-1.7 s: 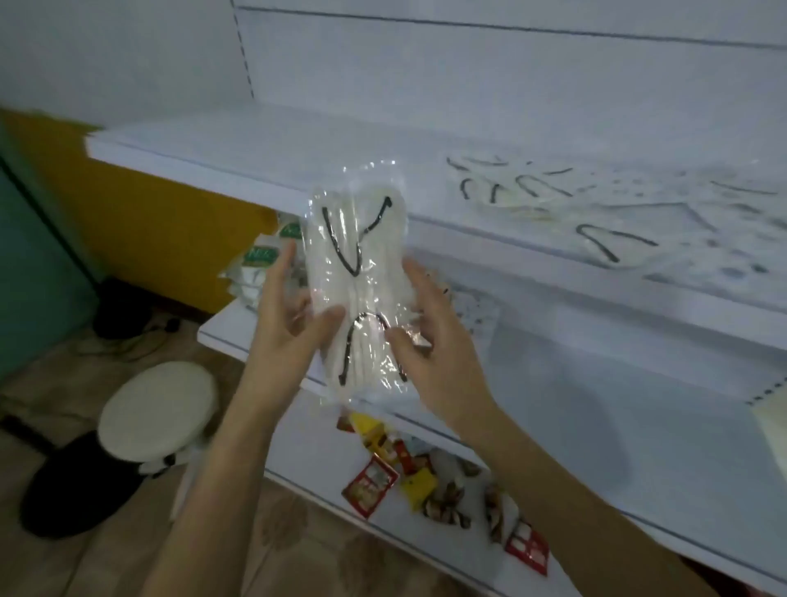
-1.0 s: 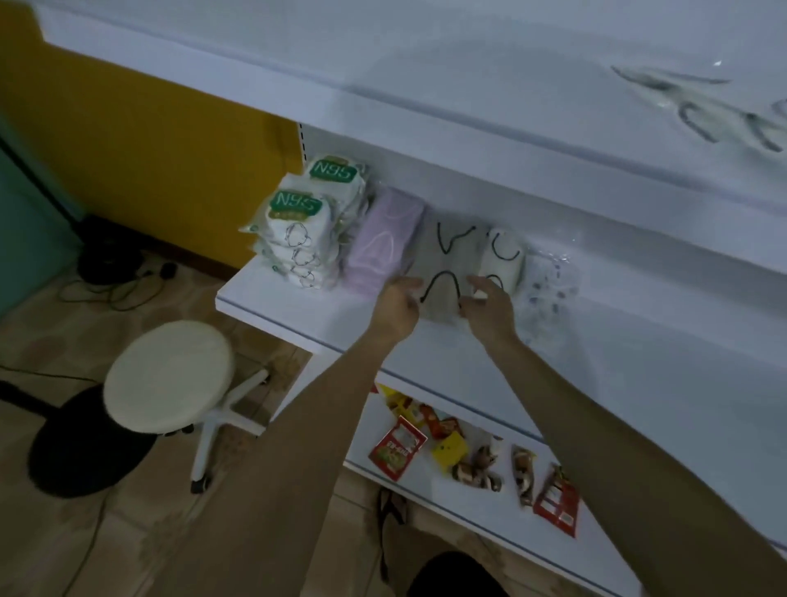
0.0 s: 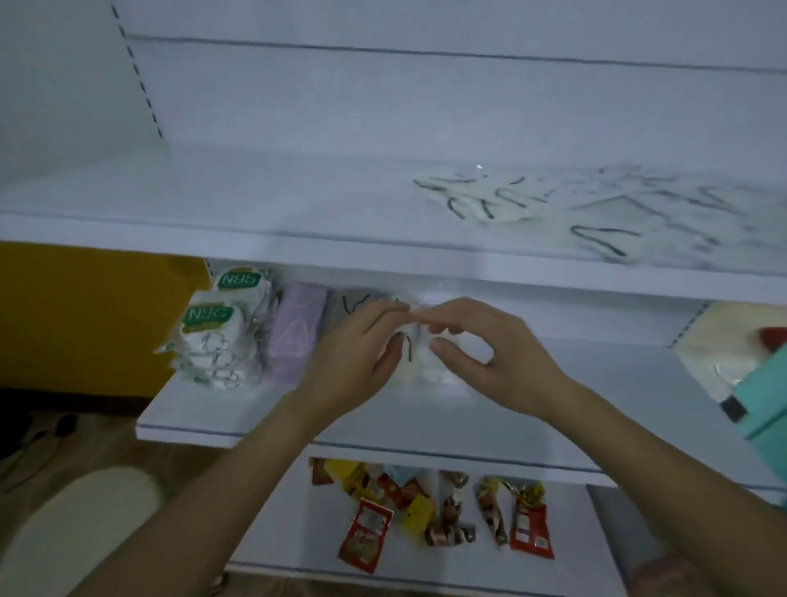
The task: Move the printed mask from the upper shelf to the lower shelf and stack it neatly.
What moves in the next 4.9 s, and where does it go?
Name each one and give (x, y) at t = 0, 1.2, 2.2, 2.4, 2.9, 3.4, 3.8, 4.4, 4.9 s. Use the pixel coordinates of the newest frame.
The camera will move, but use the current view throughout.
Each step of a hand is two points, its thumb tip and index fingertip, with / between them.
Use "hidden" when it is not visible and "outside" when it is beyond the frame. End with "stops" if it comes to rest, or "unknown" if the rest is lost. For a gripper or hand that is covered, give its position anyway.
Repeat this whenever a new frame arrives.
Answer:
bunch of white masks with black loops: (461, 199) (478, 202) (430, 145) (423, 155) (484, 154) (427, 127) (470, 98) (625, 121) (602, 161)
white mask pack with black loops: (584, 234) (584, 234) (584, 234) (584, 234) (584, 234) (566, 224) (542, 78) hidden hidden
white mask pack with black loops: (699, 173) (699, 173) (699, 173) (699, 173) (699, 173) (699, 173) (699, 173) (699, 173) (714, 186)
left hand: (398, 328)/(409, 316) (463, 194)/(450, 171) (416, 145)/(407, 123) (412, 149)/(381, 98) (478, 131)/(471, 108) (414, 112)/(405, 75) (458, 37)/(461, 47) (614, 99)/(609, 49) (604, 139)/(587, 102)
right hand: (430, 339)/(409, 308) (526, 192)/(539, 170) (512, 198)/(529, 164) (524, 184)/(518, 135) (516, 141)/(524, 106) (534, 222)/(518, 170) (540, 66)/(563, 17) (758, 156)/(761, 133) (697, 203)/(701, 175)

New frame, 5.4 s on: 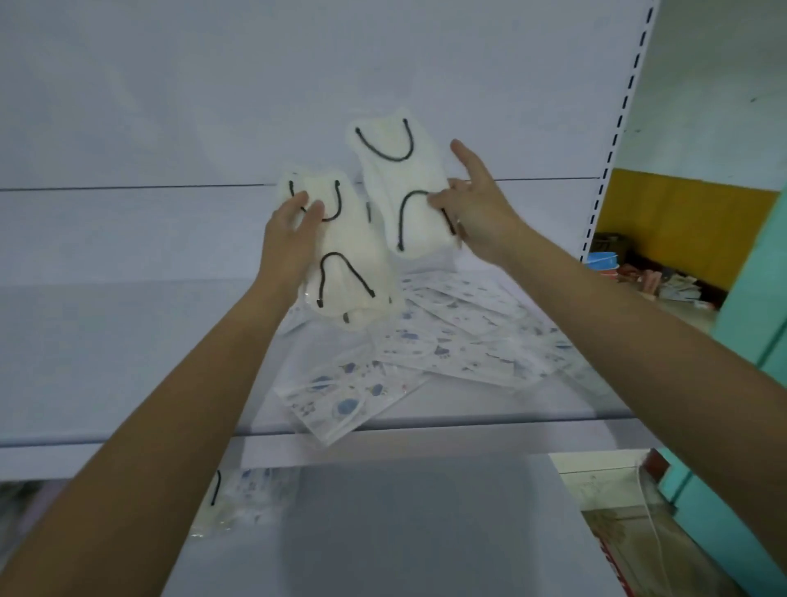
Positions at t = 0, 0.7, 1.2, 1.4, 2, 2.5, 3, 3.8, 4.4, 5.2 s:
bunch of white masks with black loops: (338, 249) (17, 323) outside outside (205, 459) (209, 458) (205, 460) (199, 462) stops
white mask pack with black loops: (403, 185) outside outside outside (206, 457) (209, 455) (206, 457) (200, 458) stops
left hand: (322, 201)/(313, 193) outside outside outside (178, 480)/(183, 437) (212, 478)/(215, 449) (199, 466)/(189, 444) (152, 493)/(152, 467) (89, 594)/(108, 542) (396, 366)/(396, 337)
right hand: (429, 199)/(451, 145) (39, 369)/(106, 257) outside outside/(76, 592) (257, 476)/(267, 450) (253, 493)/(269, 465) (232, 478)/(246, 447) (179, 505)/(191, 467) outside (584, 406)/(566, 356)

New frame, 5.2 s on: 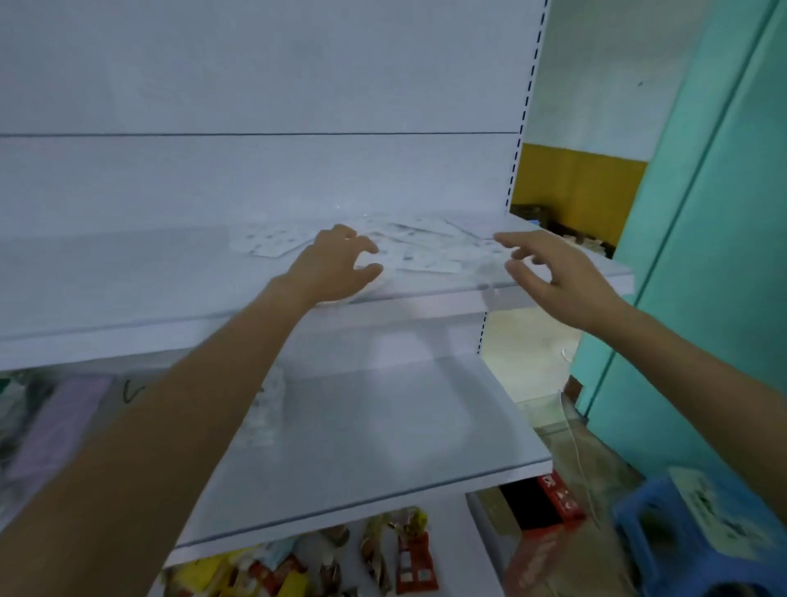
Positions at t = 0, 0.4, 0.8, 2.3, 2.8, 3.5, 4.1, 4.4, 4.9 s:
purple mask pack: hidden (481, 221) (482, 227) outside (44, 423) (52, 425) (62, 423) stops
left hand: (376, 264)/(372, 247) (396, 251)/(397, 243) (406, 227)/(408, 223) outside outside (10, 480)/(24, 458) (164, 522)/(187, 485) (351, 435)/(368, 398) (359, 273)/(347, 258)
right hand: (505, 262)/(493, 235) (489, 213)/(497, 200) (479, 233)/(498, 216) outside (58, 473)/(58, 447) (80, 517)/(89, 488) outside/(198, 549) (396, 480)/(388, 437) (518, 248)/(518, 227)

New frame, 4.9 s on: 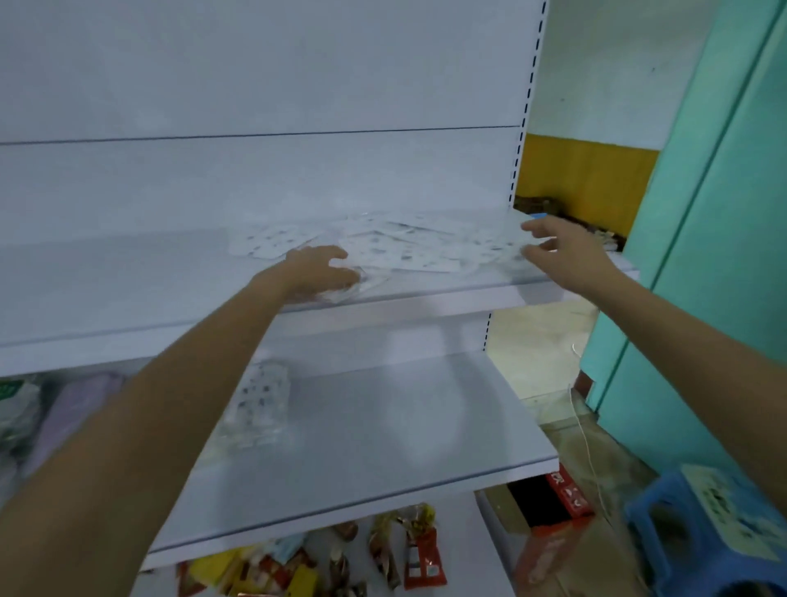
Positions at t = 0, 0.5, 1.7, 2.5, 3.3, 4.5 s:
bunch of blue printed masks: (412, 249) (425, 245) (403, 250) (400, 173) (378, 202) (374, 182)
left hand: (357, 272)/(345, 257) (396, 245)/(388, 227) (415, 229)/(359, 204) (399, 155)/(367, 156) (370, 200)/(369, 173) (381, 179)/(369, 158)
right hand: (518, 244)/(518, 222) (473, 248)/(468, 228) (425, 209)/(435, 208) (426, 163)/(439, 139) (472, 141)/(466, 124) (416, 187)/(433, 172)

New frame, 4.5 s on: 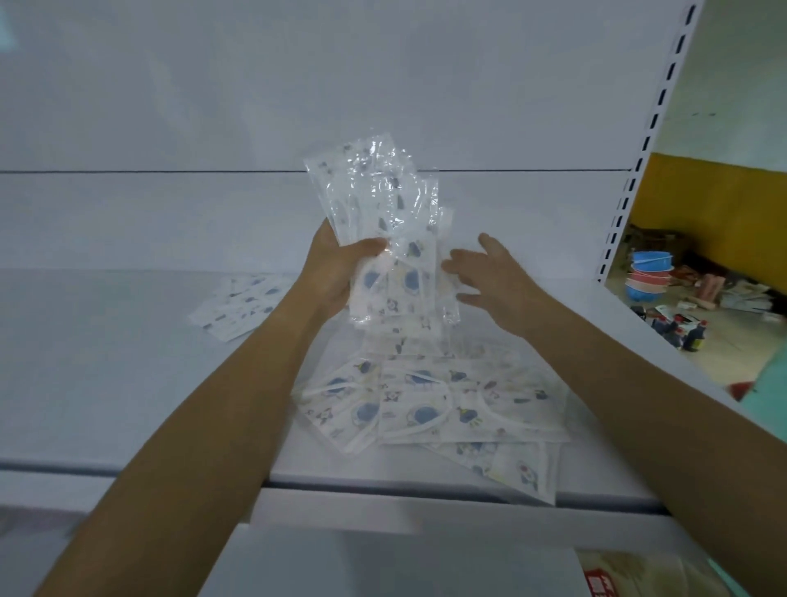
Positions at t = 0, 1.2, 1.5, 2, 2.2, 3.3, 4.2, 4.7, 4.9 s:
bunch of blue printed masks: (391, 240) (402, 255) (352, 258) (344, 257) (353, 247) (267, 223) (184, 266) (167, 263) (168, 265)
small bunch of blue printed masks: (504, 463) (504, 463) (504, 463) (504, 463) (504, 463) (483, 378) (393, 275) (418, 339) (412, 336)
left hand: (386, 246)/(376, 214) (383, 251)/(367, 197) (332, 247)/(325, 194) (343, 207)/(332, 190) (338, 231)/(325, 204) (248, 195)/(225, 164) (169, 250)/(154, 227) (152, 248)/(138, 220) (153, 250)/(142, 223)
right hand: (440, 260)/(477, 233) (422, 275)/(437, 245) (418, 324)/(449, 286) (431, 227)/(438, 187) (390, 248)/(425, 187) (482, 373)/(478, 354) (404, 270)/(394, 257) (435, 340)/(416, 303) (429, 338)/(414, 315)

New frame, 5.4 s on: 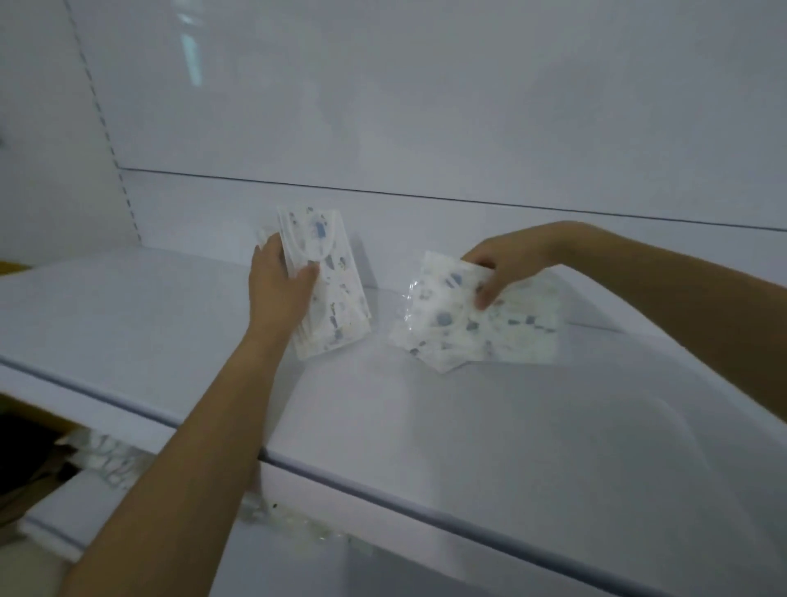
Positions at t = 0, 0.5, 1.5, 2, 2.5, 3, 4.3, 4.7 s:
bunch of blue printed masks: (322, 281) (320, 279) (318, 280) (317, 279) (317, 280) (315, 283) (361, 281) (278, 289)
small bunch of blue printed masks: (480, 314) (462, 322) (465, 328) (482, 344) (502, 362) (445, 338) (373, 285) hidden
left hand: (311, 264)/(300, 241) (307, 262)/(300, 240) (305, 263)/(296, 240) (304, 263)/(296, 240) (303, 262)/(293, 241) (300, 266)/(285, 242) (359, 284)/(346, 256) (266, 287)/(229, 230)
right hand: (480, 314)/(468, 300) (446, 327)/(424, 278) (464, 345)/(440, 319) unknown

